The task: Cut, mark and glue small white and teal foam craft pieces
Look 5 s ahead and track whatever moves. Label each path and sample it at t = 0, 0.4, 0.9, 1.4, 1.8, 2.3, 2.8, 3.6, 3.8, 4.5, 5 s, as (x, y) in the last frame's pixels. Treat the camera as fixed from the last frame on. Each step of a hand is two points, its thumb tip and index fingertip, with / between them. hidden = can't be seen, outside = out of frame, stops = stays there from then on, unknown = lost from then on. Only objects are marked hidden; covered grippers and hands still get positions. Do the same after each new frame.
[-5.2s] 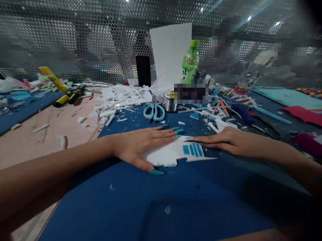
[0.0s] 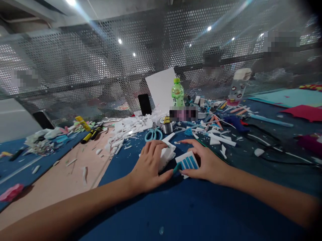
large white foam sheet: (167, 155) (165, 159) (138, 135) (133, 150) (129, 149) stops
small white foam piece with teal stripes: (187, 162) (188, 161) (188, 160) (151, 138) (153, 138) stops
left hand: (173, 170)/(169, 150) (166, 175)/(165, 147) (148, 146)/(139, 118) (143, 142)/(143, 136) (169, 144)/(172, 134) (190, 133)/(189, 128) (194, 129)/(191, 125) (173, 163)/(182, 162) (174, 168)/(182, 164) (174, 167)/(181, 153) (172, 155)/(172, 143)
right hand: (183, 174)/(180, 144) (185, 170)/(183, 149) (183, 166)/(183, 152) (146, 142)/(150, 137) (195, 146)/(198, 137) (208, 144)/(208, 137) (206, 145)/(206, 137) (207, 132)/(213, 126) (227, 119)/(243, 113) (231, 125)/(248, 118) (192, 145)/(192, 142)

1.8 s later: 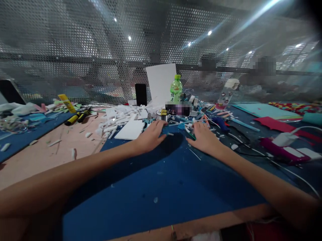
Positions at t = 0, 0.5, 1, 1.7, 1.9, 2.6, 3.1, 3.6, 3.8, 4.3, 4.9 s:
spool of silver wire: (163, 116) (163, 116) (163, 116) (163, 116) (163, 116) (163, 116) (163, 116) (164, 117) (163, 109) (183, 114) (172, 108)
left hand: (165, 133)/(169, 124) (183, 127)/(182, 122) (187, 124)/(185, 120) (168, 149)/(175, 149) (169, 153)/(175, 151) (168, 152)/(175, 142) (167, 143)/(168, 132) (169, 114)/(163, 106) (167, 106)/(163, 96) (185, 106)/(188, 98) (174, 100)/(177, 98)
right hand: (187, 137)/(190, 130) (197, 137)/(198, 131) (196, 138)/(196, 131) (199, 127)/(204, 123) (215, 118)/(228, 115) (217, 125)/(230, 120) (186, 136)/(185, 134) (188, 134)/(185, 135) (189, 130)/(187, 129) (191, 126)/(186, 126) (199, 119)/(204, 128)

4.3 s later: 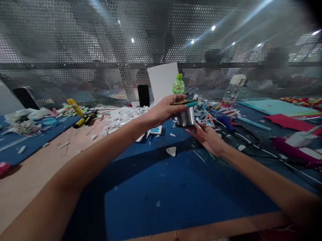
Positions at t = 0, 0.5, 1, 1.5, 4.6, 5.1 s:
spool of silver wire: (185, 114) (174, 108) (171, 118) (175, 98) (176, 102) (173, 117)
left hand: (186, 107)/(189, 98) (175, 101)/(179, 98) (172, 111)/(174, 113) (170, 100)/(184, 104) (167, 99)/(178, 111) (172, 112)/(172, 108)
right hand: (193, 127)/(188, 127) (202, 119)/(207, 129) (204, 123)/(214, 129) (194, 132)/(204, 138) (192, 130)/(196, 141) (188, 139)/(192, 148)

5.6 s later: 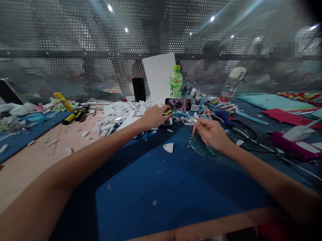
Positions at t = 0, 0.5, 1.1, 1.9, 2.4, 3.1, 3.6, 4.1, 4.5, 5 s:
small white foam piece with teal stripes: (151, 126) (151, 126) (151, 126) (151, 126) (151, 126) (151, 126) (151, 126) (149, 110) (149, 132) (149, 132)
light blue scissors: hidden hidden hidden (148, 118) (148, 118) hidden hidden (140, 103) (155, 84) (200, 107)
left hand: (173, 114)/(168, 107) (169, 124)/(177, 109) (173, 124)/(174, 107) (172, 143)/(174, 143) (164, 164)/(172, 163) (168, 178)/(169, 177) (167, 181)/(170, 179) (166, 175)/(170, 175) (159, 158)/(164, 157) (136, 116)/(138, 120)
right hand: (194, 122)/(195, 133) (204, 113)/(203, 123) (209, 110)/(208, 121) (204, 113)/(208, 127) (205, 114)/(208, 126) (139, 116)/(141, 112) unknown

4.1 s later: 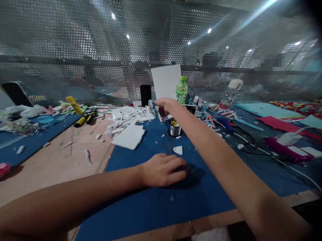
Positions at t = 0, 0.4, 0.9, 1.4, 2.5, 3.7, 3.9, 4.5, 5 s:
small white foam piece with teal stripes: (161, 115) (165, 135) stops
light blue scissors: (152, 108) (172, 94) (211, 115) (191, 143) (187, 143) (184, 147) (185, 144) (171, 127) (161, 115)
left hand: (183, 172)/(186, 172) (177, 157)/(181, 156) (161, 121)/(161, 124) (144, 96)/(145, 101) (160, 127)/(163, 133) (163, 128)/(164, 135) (151, 108)/(151, 114) (135, 103)/(135, 108) (163, 116)/(161, 120)
right hand: (149, 106)/(151, 108) (173, 94)/(171, 99) (208, 111)/(208, 123) (191, 133)/(189, 156) (186, 137)/(184, 156) (177, 139)/(182, 159) (180, 139)/(182, 154) unknown

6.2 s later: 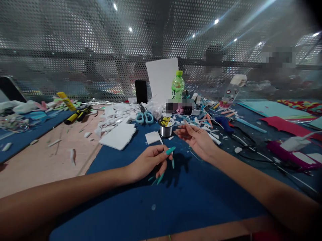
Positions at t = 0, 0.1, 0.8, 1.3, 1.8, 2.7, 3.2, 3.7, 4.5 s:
spool of silver wire: (166, 127) (166, 127) (166, 127) (166, 127) (161, 122) (157, 119) stops
short piece of thin silver wire: (177, 129) (180, 127) (183, 124) (187, 122) hidden hidden hidden hidden hidden
left hand: (172, 152)/(170, 160) (171, 153)/(171, 162) (162, 157)/(162, 163) (161, 138)/(157, 127) (161, 127)/(161, 113) (163, 144)/(167, 139) (158, 137)/(159, 134) (171, 135)/(171, 134) (172, 130)/(178, 128)
right hand: (185, 126)/(182, 128) (188, 124)/(186, 126) (188, 126)/(185, 131) (194, 121)/(191, 125) (187, 128)/(183, 137) (181, 140)/(183, 144) (186, 136)/(188, 142) (185, 136)/(186, 142) (180, 147)/(181, 149)

